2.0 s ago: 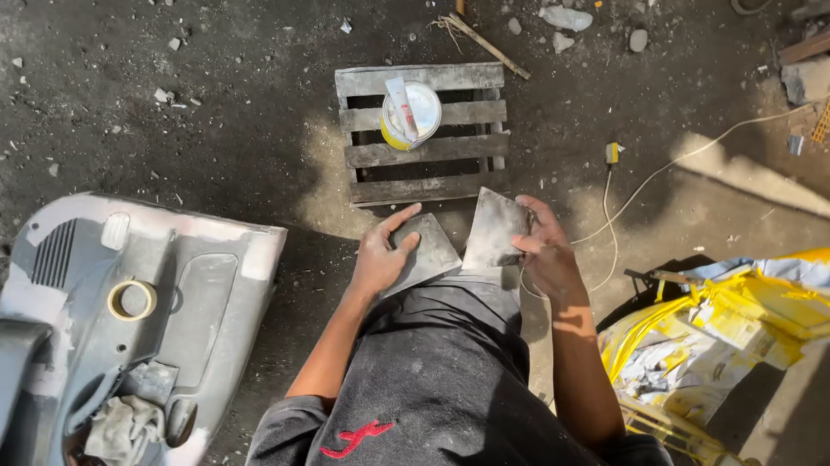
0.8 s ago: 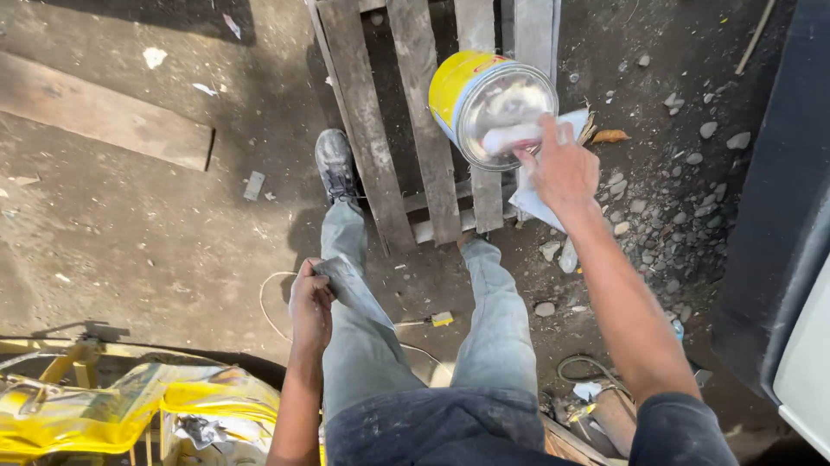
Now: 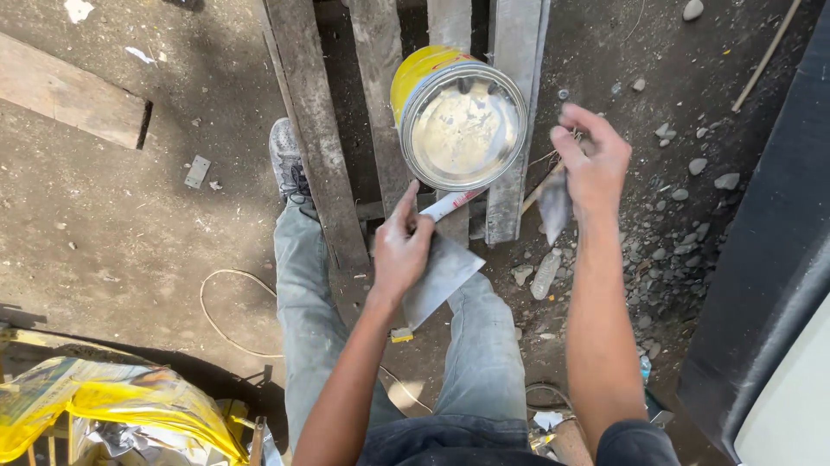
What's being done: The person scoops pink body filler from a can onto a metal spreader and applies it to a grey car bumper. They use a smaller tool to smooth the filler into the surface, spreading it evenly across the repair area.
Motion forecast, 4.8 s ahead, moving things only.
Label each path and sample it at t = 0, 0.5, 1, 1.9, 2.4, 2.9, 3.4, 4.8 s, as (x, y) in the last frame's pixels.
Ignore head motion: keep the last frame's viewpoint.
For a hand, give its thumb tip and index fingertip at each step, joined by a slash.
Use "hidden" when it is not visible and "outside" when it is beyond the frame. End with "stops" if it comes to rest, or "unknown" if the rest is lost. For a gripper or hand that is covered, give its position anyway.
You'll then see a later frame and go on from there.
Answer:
large square metal spreader: (438, 277) (438, 270) (358, 208) (293, 289) (388, 296) (370, 246) (438, 123) (417, 211)
smaller metal scraper: (554, 207) (619, 266) (566, 242) (487, 207) (469, 100) (469, 128) (522, 203) (497, 226)
round metal can lid: (464, 127) (551, 173) (505, 198) (486, 211) stops
left hand: (427, 216)/(412, 183) (426, 208)/(420, 197) (341, 205)/(334, 194) (307, 298)/(302, 281) (390, 316)/(393, 286) (376, 264)/(377, 245) (426, 124)/(427, 131) (392, 209)/(404, 200)
right hand: (557, 133)/(566, 111) (613, 189)/(629, 182) (482, 229)/(485, 227) (488, 220)/(497, 189) (461, 115)/(474, 95) (469, 138)/(478, 109) (540, 222)/(528, 195) (486, 256)/(480, 236)

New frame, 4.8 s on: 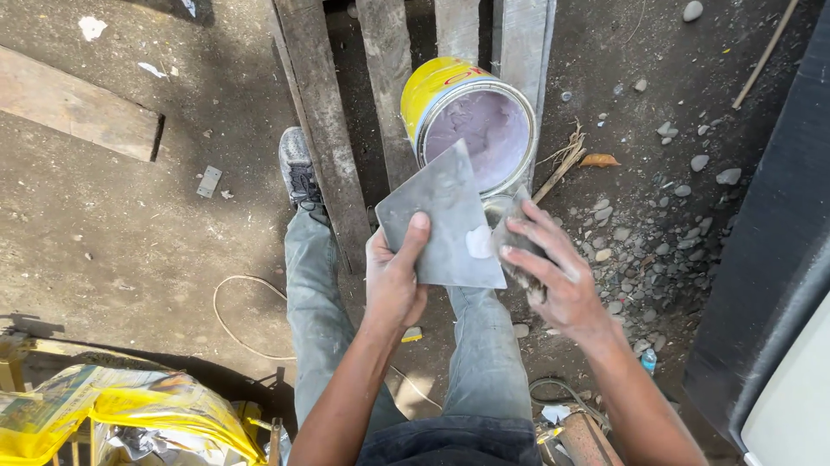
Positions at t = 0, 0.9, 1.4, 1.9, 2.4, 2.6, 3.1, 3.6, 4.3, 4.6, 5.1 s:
large square metal spreader: (442, 223) (410, 190) (406, 152) (485, 195) (555, 319) (558, 319) (427, 290) (421, 299) (381, 293) (377, 291) (404, 310)
smaller metal scraper: (519, 239) (466, 135) (532, 187) (554, 210) (581, 249) (586, 259) (464, 242) (462, 247) (419, 238) (414, 235) (432, 239)
white hardener tube with red tip: (476, 208) (476, 208) (476, 208) (476, 208) (476, 208) (476, 208) (476, 208) (476, 208) (476, 208) (476, 208) (500, 194)
round metal can lid: (495, 208) (495, 208) (495, 208) (495, 208) (495, 208) (495, 208) (495, 208) (509, 229) (530, 129) (535, 125) (370, 80)
left hand: (420, 220)/(430, 212) (381, 186)/(395, 177) (418, 174)/(415, 153) (470, 188)/(479, 176) (542, 313)/(550, 314) (544, 317)/(551, 314) (411, 290)/(415, 282) (406, 289)/(414, 284) (364, 292)/(373, 280) (359, 290)/(369, 283) (386, 312)/(399, 305)
right hand: (506, 268)/(503, 249) (461, 135)/(464, 105) (553, 211)/(554, 187) (547, 228)/(539, 215) (617, 277)/(604, 264) (623, 284)/(604, 265) (505, 245)/(504, 240) (510, 249)/(515, 244) (517, 199)/(511, 185) (532, 191)/(533, 180) (527, 172)/(534, 170)

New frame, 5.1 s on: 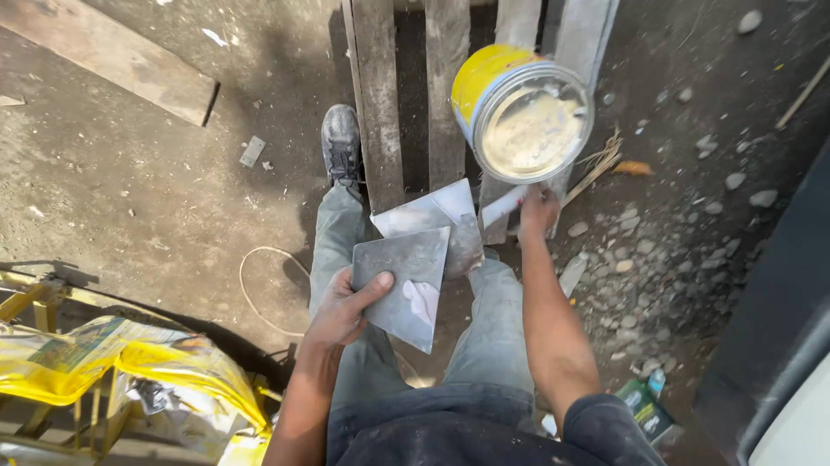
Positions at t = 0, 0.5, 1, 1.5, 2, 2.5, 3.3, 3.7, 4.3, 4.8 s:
large square metal spreader: (402, 282) (364, 465) hidden hidden hidden hidden hidden hidden (276, 464) outside
smaller metal scraper: (437, 220) (389, 345) hidden hidden hidden hidden hidden hidden (220, 374) outside
white hardener tube with red tip: (506, 203) (625, 361) hidden hidden hidden hidden hidden hidden (523, 201) hidden
left hand: (386, 281)/(398, 278) outside/(365, 427) unknown
right hand: (533, 184)/(540, 184) (552, 394)/(635, 379) unknown

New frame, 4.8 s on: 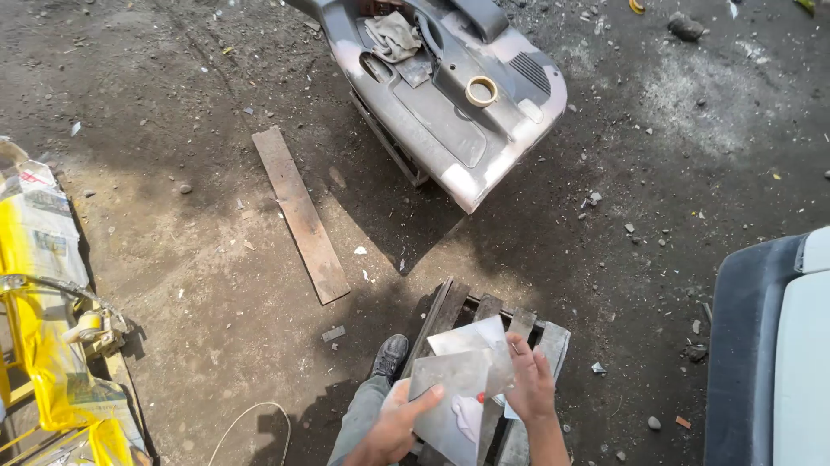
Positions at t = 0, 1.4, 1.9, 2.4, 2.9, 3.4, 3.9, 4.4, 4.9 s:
large square metal spreader: (449, 401) (453, 365) (399, 362) (356, 317) (350, 270) (387, 218) (440, 155) (510, 114) (520, 152)
smaller metal scraper: (475, 346) (482, 404) (436, 409) (412, 310) (362, 287) (470, 211) (472, 146) (570, 149) (613, 127)
left hand: (438, 389)/(444, 379) (452, 373)/(457, 344) (382, 351)/(399, 338) (332, 307)/(347, 299) (337, 264)/(353, 269) (368, 205)/(384, 204) (435, 154)/(442, 169) (508, 123)/(506, 148) (508, 139)/(517, 142)
right hand: (532, 345)/(504, 332) (463, 433)/(466, 400) outside/(423, 423) (391, 351)/(405, 313) (350, 323)/(352, 288) (448, 262)/(440, 228) (467, 194)/(460, 167) (562, 178)/(552, 158) (579, 177)/(578, 142)

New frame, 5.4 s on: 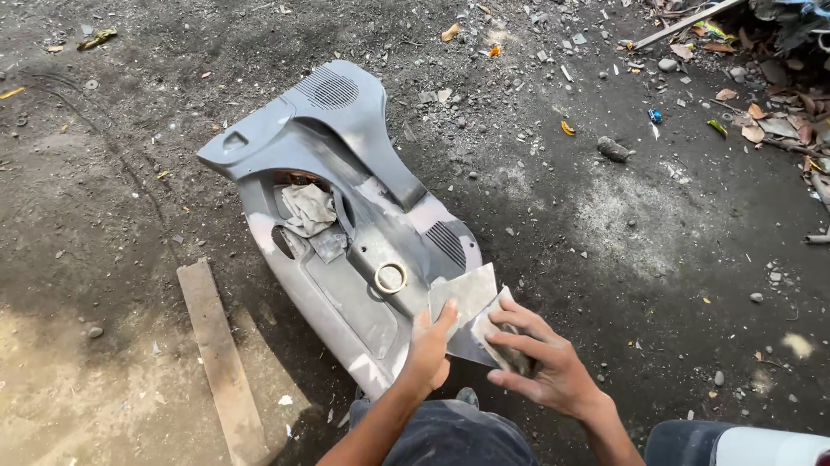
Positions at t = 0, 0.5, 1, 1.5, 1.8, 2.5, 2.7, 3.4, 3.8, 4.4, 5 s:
large square metal spreader: (464, 311) (468, 337) (470, 318) (448, 350) (458, 333) (503, 360) (534, 346) (487, 344) (486, 327) (507, 339) (507, 331)
smaller metal scraper: (502, 331) (537, 328) (506, 376) (505, 358) (514, 342) (562, 384) (572, 368) (537, 369) (540, 368) (539, 368) (528, 394)
left hand: (451, 302)/(458, 293) (455, 330)/(461, 329) (468, 330)/(464, 306) (428, 331)/(435, 321) (443, 327)/(453, 325) (485, 342)/(496, 338) (519, 348)/(518, 357) (469, 326)/(479, 317) (476, 324)/(470, 313) (490, 323)/(500, 327) (505, 352)/(504, 315)
right hand: (492, 383)/(483, 343) (525, 368)/(518, 331) (506, 401)/(490, 371) (509, 395)/(486, 361) (518, 387)/(504, 354) (556, 425)/(549, 386) (557, 406)/(556, 368) (528, 413)/(526, 368) (545, 416)/(530, 377) (535, 413)/(537, 374) (516, 416)/(512, 379)

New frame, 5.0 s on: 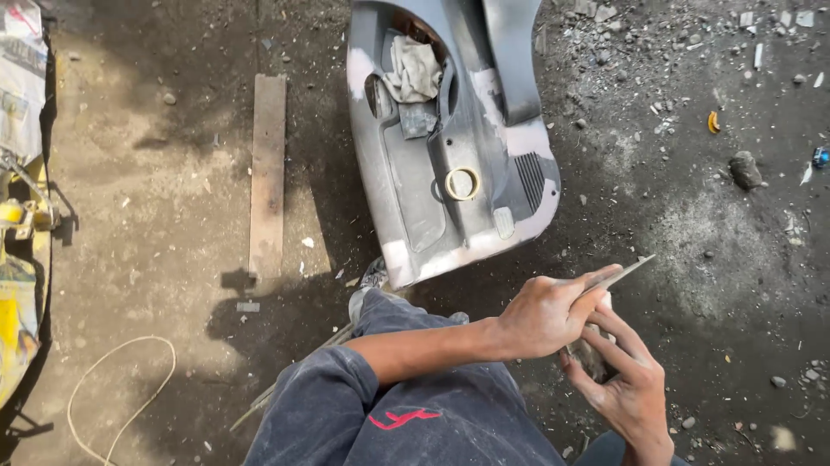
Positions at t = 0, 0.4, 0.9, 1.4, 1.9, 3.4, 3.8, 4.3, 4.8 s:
large square metal spreader: (612, 278) (571, 268) (557, 273) (583, 278) (568, 279) (638, 194) (635, 155) (688, 137) (628, 126)
smaller metal scraper: (590, 347) (595, 329) (655, 321) (614, 323) (617, 332) (676, 212) (678, 177) (654, 182) (659, 150)
left hand: (600, 297)/(617, 262) (561, 271)/(560, 258) (550, 251)/(560, 246) (579, 278)/(574, 279) (563, 259)/(571, 248) (634, 186)/(622, 194) (632, 138)/(631, 144) (683, 137)/(684, 132) (630, 108)/(630, 121)
right hand: (566, 359)/(580, 326) (566, 359)/(586, 330) (611, 353)/(625, 317) (591, 363)/(602, 326) (581, 369)/(604, 334) (648, 239)/(660, 209) (666, 198)/(673, 175) (643, 191)/(650, 173) (639, 159)/(653, 143)

